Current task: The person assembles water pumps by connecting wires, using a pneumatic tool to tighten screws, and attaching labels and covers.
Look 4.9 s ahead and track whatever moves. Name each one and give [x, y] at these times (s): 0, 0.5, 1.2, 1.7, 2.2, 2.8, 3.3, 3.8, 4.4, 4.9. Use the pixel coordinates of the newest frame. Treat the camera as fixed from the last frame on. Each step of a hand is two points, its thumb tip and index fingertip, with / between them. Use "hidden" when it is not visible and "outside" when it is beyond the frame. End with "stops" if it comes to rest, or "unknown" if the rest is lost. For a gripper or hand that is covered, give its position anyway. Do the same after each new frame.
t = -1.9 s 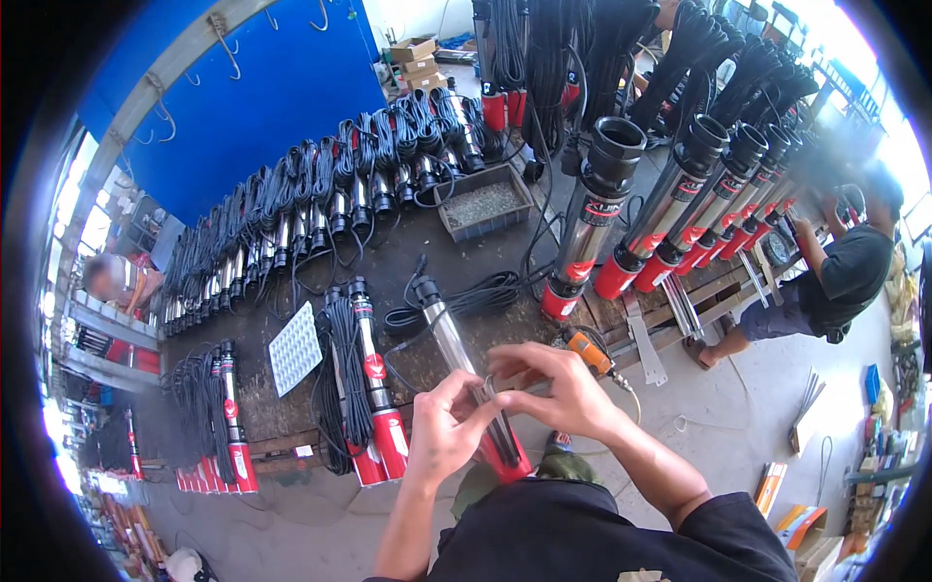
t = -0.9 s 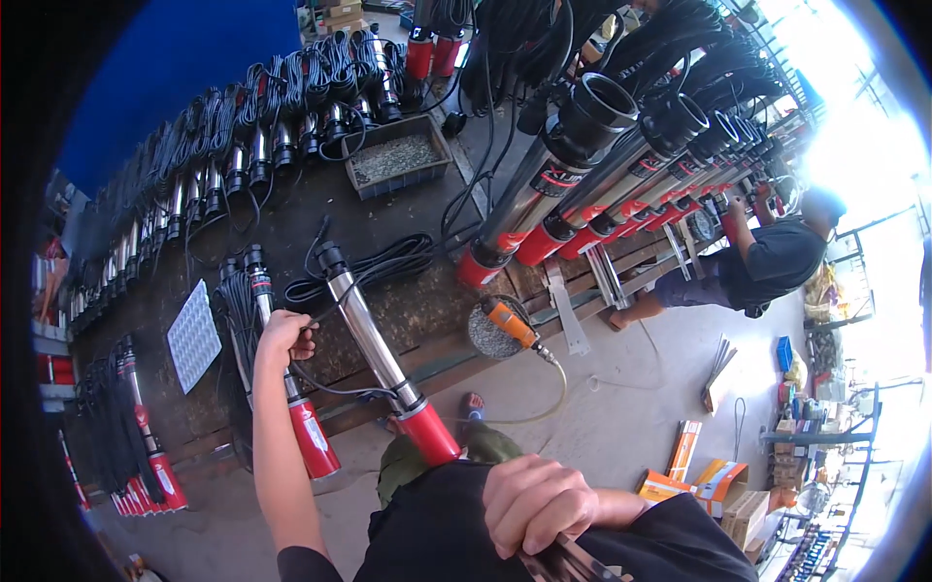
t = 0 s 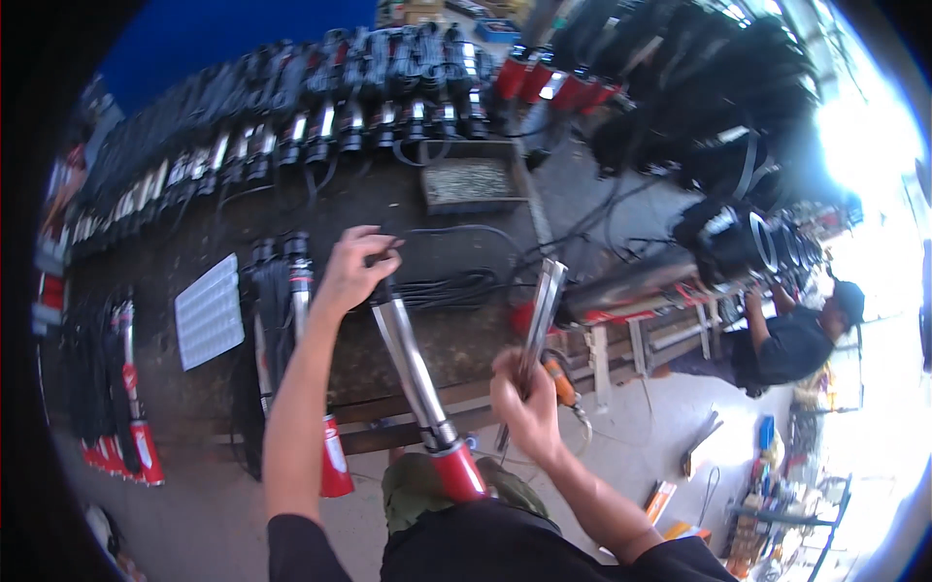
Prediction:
long steel cable guard: [530, 349] [426, 247] [425, 342] [422, 342] [425, 352] [425, 353] [429, 356] [430, 356] [421, 351] [421, 354]
left hand: [390, 262]/[391, 253] [416, 247]/[418, 252] [400, 240]/[404, 250] [400, 276]/[382, 268] [420, 321]/[384, 307] [419, 317]/[385, 294] [424, 319]/[388, 299] [425, 318]/[387, 296] [419, 321]/[384, 299] [409, 321]/[380, 295]
right hand: [495, 380]/[490, 372] [411, 277]/[423, 273] [428, 358]/[436, 336] [415, 359]/[427, 328] [535, 392]/[534, 381] [537, 391]/[541, 390] [423, 295]/[422, 296] [407, 281]/[403, 272] [411, 293]/[413, 286] [550, 359]/[534, 361]

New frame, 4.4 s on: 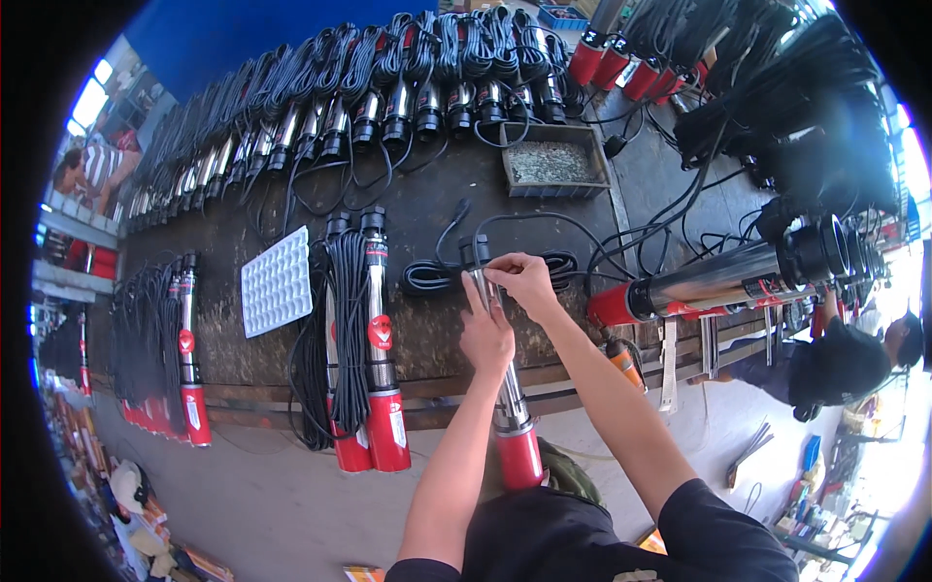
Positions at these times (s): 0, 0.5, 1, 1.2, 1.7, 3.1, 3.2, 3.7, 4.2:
orange pneumatic screwdriver: [625, 365] [633, 376] [665, 395] [639, 345] [541, 240] [540, 242] [535, 238] [512, 252] [494, 248]
right hand: [490, 273]/[492, 266] [621, 351]/[605, 351] [632, 364]/[649, 341] [608, 313]/[646, 281] [526, 237]/[530, 224] [513, 238]/[519, 223] [513, 237]/[518, 221] [506, 246]/[506, 228] [496, 242]/[497, 228]

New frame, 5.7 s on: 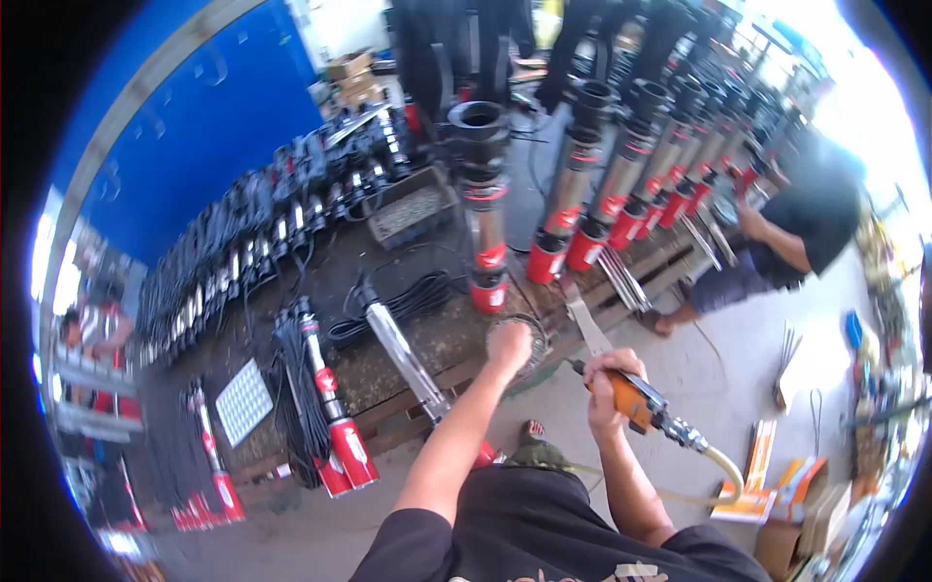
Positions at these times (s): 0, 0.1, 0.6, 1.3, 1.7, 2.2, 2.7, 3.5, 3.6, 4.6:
steel pump with red base: [411, 371] [411, 371] [411, 371] [411, 371] [411, 371] [411, 371] [411, 371] [411, 371] [411, 371] [400, 386]
orange pneumatic screwdriver: [629, 396] [627, 398] [585, 389] [490, 387] [489, 378] [489, 376] [521, 379] [487, 367] [486, 368] [538, 335]
left hand: [528, 338]/[523, 340] [517, 330]/[514, 336] [464, 384]/[476, 383] [442, 402]/[446, 400] [422, 418]/[428, 412] [437, 412]/[444, 414] [444, 404]/[451, 409] [454, 397]/[457, 415] [454, 396]/[458, 414] [446, 409]/[414, 413]
right hand: [599, 374]/[608, 363] [596, 373]/[605, 361] [541, 382]/[547, 361] [453, 392]/[452, 381] [453, 382]/[454, 371] [455, 382]/[453, 366] [474, 387]/[471, 370] [449, 381]/[447, 372] [448, 380]/[446, 372] [441, 329]/[435, 318]

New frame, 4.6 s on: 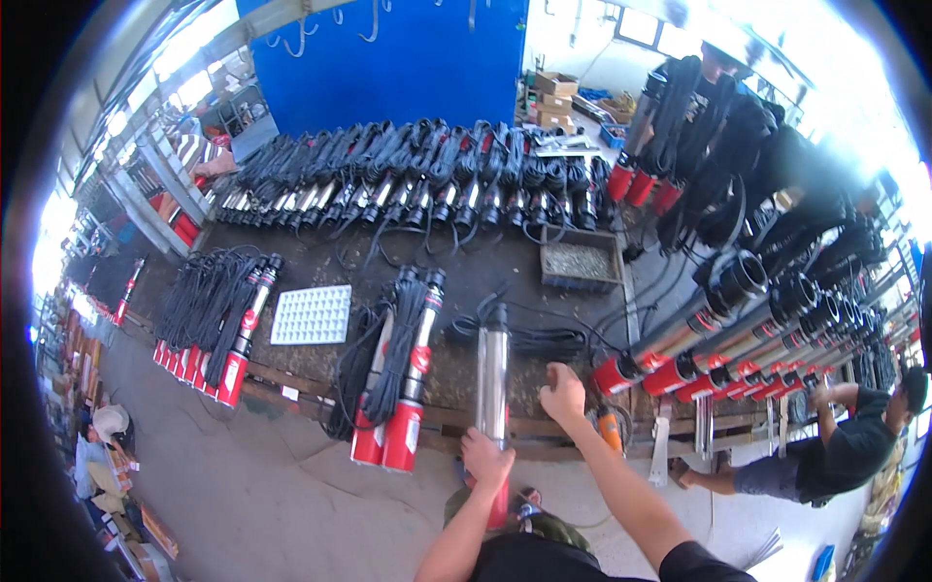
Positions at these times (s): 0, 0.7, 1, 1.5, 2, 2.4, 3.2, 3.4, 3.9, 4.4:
steel pump with red base: [492, 407] [466, 360] [449, 370] stops
long steel cable guard: [494, 386] [472, 333] hidden hidden hidden hidden hidden hidden hidden hidden
coiled black power cable: [518, 339] [521, 308] [545, 273] [430, 303] [430, 344] stops
steel pump with red base: [677, 330] [677, 330] [677, 330] [677, 330] [677, 330] [677, 330] [629, 361] [593, 421] [556, 468] [527, 441]
coiled black power cable: hidden hidden hidden hidden hidden [719, 162] [719, 162] [719, 162] [646, 168] [563, 343]
left hand: [511, 447]/[481, 434] [482, 392]/[455, 374] [494, 380]/[477, 370] [486, 362]/[488, 364] [379, 400]/[381, 404] [472, 377]/[470, 364] [682, 325]/[682, 314] [686, 437]/[692, 418] outside/[597, 567] [520, 536]/[508, 486]
right hand: [553, 381]/[554, 369] [583, 337]/[567, 316] [593, 341]/[559, 289] [471, 282]/[414, 291] [436, 374]/[456, 347] [574, 439]/[621, 401] [608, 440]/[652, 418] [651, 280]/[703, 261] [696, 241]/[695, 200] [601, 366]/[594, 357]

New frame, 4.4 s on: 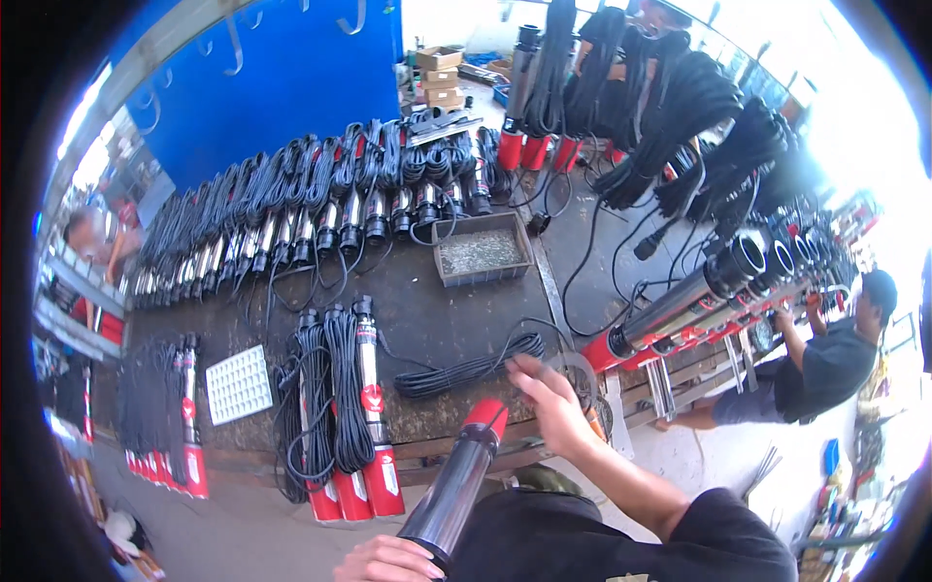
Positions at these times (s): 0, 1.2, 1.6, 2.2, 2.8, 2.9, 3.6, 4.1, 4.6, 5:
steel pump with red base: [454, 487] [460, 498] [531, 527] [519, 521] [489, 540] [489, 540] [474, 551] [485, 546] [497, 536] [445, 344]
flat metal mesh strip: hidden hidden [622, 412] [619, 414] [591, 422] [533, 421] [520, 477] [510, 474] [493, 484] [462, 400]
left hand: outside outside outside outside [481, 456]/[478, 430] [491, 451]/[496, 420] [469, 504]/[494, 478] [493, 495]/[496, 473] [481, 507]/[467, 480] [447, 390]/[454, 398]
right hand: [515, 385]/[509, 372] [501, 409]/[469, 422] [575, 438]/[572, 450] [617, 412]/[627, 409] [574, 426]/[575, 423] [514, 431]/[514, 440] [538, 494]/[526, 475] [537, 498]/[526, 482] [513, 500]/[470, 475] [454, 401]/[461, 383]

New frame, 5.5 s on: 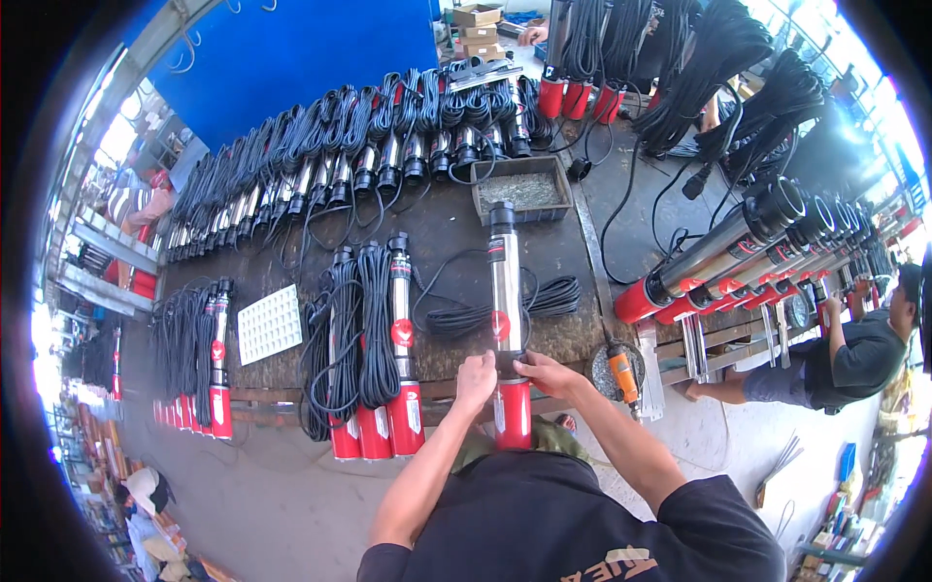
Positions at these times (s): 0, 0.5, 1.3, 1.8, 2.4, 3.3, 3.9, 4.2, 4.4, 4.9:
orange pneumatic screwdriver: [622, 372] [622, 372] [622, 372] [622, 372] [622, 372] [622, 372] [628, 378] [639, 367] [629, 363] [600, 346]
left hand: [490, 352]/[492, 370] [508, 346]/[494, 363] [525, 378]/[499, 354] [512, 371]/[501, 359] [528, 363]/[513, 348] stops
right hand: [515, 363]/[506, 360] [502, 366]/[512, 362] [511, 360]/[524, 350] [508, 356]/[521, 361] [601, 365]/[603, 361] [528, 359]/[532, 354] [631, 358]/[617, 356] [619, 348]/[638, 330] [606, 346]/[623, 321] [569, 338]/[577, 327]

